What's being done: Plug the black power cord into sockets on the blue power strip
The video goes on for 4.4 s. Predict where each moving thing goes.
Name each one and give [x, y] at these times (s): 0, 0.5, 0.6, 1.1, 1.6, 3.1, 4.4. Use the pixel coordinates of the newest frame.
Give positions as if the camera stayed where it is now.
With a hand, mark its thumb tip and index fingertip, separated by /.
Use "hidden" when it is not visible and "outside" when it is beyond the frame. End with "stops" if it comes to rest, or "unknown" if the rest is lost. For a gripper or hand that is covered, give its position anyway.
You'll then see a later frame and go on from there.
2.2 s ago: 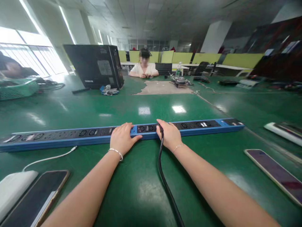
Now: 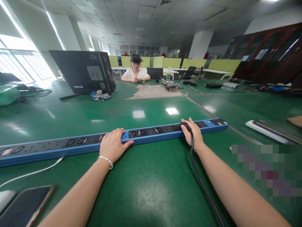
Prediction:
black power cord with plug: [193, 160] [193, 161] [198, 161] [216, 160] [219, 160] [231, 162] [224, 162]
right hand: [182, 126]/[181, 122] [182, 126]/[182, 122] [188, 123]/[186, 120] [207, 121]/[205, 122] [207, 121]/[206, 121] [220, 120]/[219, 119] [212, 121]/[211, 121]

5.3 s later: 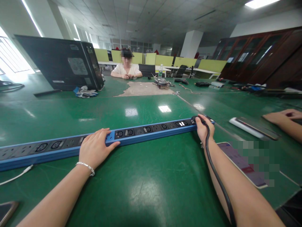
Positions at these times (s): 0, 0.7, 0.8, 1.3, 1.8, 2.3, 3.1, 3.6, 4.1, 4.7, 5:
black power cord with plug: [209, 156] [209, 156] [209, 156] [209, 156] [208, 157] [206, 157] [205, 156] [190, 157] [184, 158] [181, 159] [181, 159]
right hand: [198, 118]/[198, 116] [197, 118]/[197, 116] [197, 118]/[196, 116] [196, 119]/[196, 116] [194, 120]/[195, 118] [194, 121]/[194, 119] [191, 117]/[189, 116] [176, 121]/[175, 118] [174, 123]/[172, 120] [174, 125]/[173, 120] [173, 125]/[172, 121]

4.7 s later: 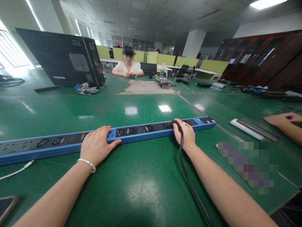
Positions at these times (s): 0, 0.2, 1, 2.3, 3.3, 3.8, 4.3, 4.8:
black power cord with plug: [181, 159] [182, 159] [163, 159] [145, 161] [144, 164] [142, 161] stops
left hand: [119, 139]/[111, 129] [119, 139]/[111, 129] [120, 139]/[112, 129] [119, 139]/[113, 129] [120, 139]/[114, 129] [139, 133]/[143, 125] [141, 131]/[142, 126] [144, 131]/[143, 126]
right hand: [175, 125]/[174, 120] [175, 125]/[174, 121] [149, 124]/[147, 121] [139, 124]/[141, 121] [143, 135]/[140, 124] [153, 129]/[148, 123] [152, 130]/[146, 126] [152, 130]/[146, 126]

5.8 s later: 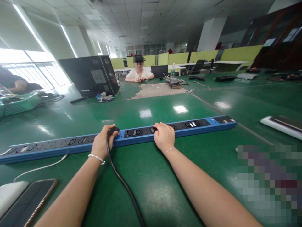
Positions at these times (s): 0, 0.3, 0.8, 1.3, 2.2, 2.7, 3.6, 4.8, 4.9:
black power cord with plug: [111, 164] [108, 164] [110, 166] [113, 167] [103, 164] [59, 175] [72, 178] [73, 177] [66, 174]
left hand: [117, 132]/[114, 126] [118, 133]/[117, 127] [120, 135]/[119, 129] [122, 137]/[120, 132] [107, 129]/[103, 123] [82, 136]/[80, 130] [91, 141]/[90, 134] [88, 138]/[86, 132] [80, 136]/[76, 130]

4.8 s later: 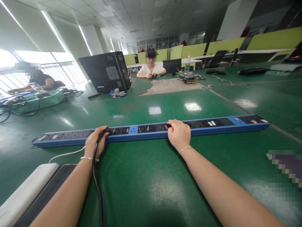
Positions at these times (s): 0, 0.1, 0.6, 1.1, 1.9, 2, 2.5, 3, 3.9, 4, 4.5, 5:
black power cord with plug: [93, 164] [88, 161] [117, 161] [121, 161] [123, 162] [124, 163] [126, 161] [128, 161] [130, 161] [130, 161] [176, 152] [176, 154]
left hand: [106, 131]/[103, 125] [99, 129]/[95, 123] [131, 127]/[129, 122] [134, 128]/[133, 123] [135, 131]/[134, 126] [135, 131]/[135, 126] [135, 131]/[135, 127] [136, 135]/[132, 123] [132, 133]/[132, 125] [132, 133]/[132, 125] [141, 136]/[134, 125] [141, 136]/[133, 125]
right hand: [172, 127]/[167, 124] [172, 128]/[166, 124] [172, 127]/[166, 124] [172, 127]/[166, 124] [172, 127]/[166, 124] [172, 127]/[166, 124] [172, 128]/[167, 124] [142, 138]/[135, 128] [133, 130]/[130, 125] [133, 130]/[130, 125] [156, 117]/[156, 115] [160, 122]/[158, 120]

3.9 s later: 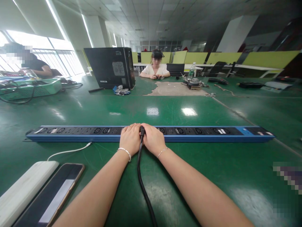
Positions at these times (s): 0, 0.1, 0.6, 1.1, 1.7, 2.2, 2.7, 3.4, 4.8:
black power cord with plug: [138, 164] [139, 164] [189, 157] [189, 160] [178, 163] [180, 164] [174, 166] [173, 166] [231, 169]
left hand: [141, 134]/[141, 126] [142, 134]/[141, 126] [150, 138]/[142, 126] stops
right hand: [144, 132]/[140, 125] [143, 131]/[140, 126] [169, 120]/[168, 118] [172, 125]/[169, 123] [169, 128]/[166, 125] [169, 128]/[167, 125] [169, 132]/[167, 126] [169, 132]/[168, 126] [219, 125]/[216, 122]

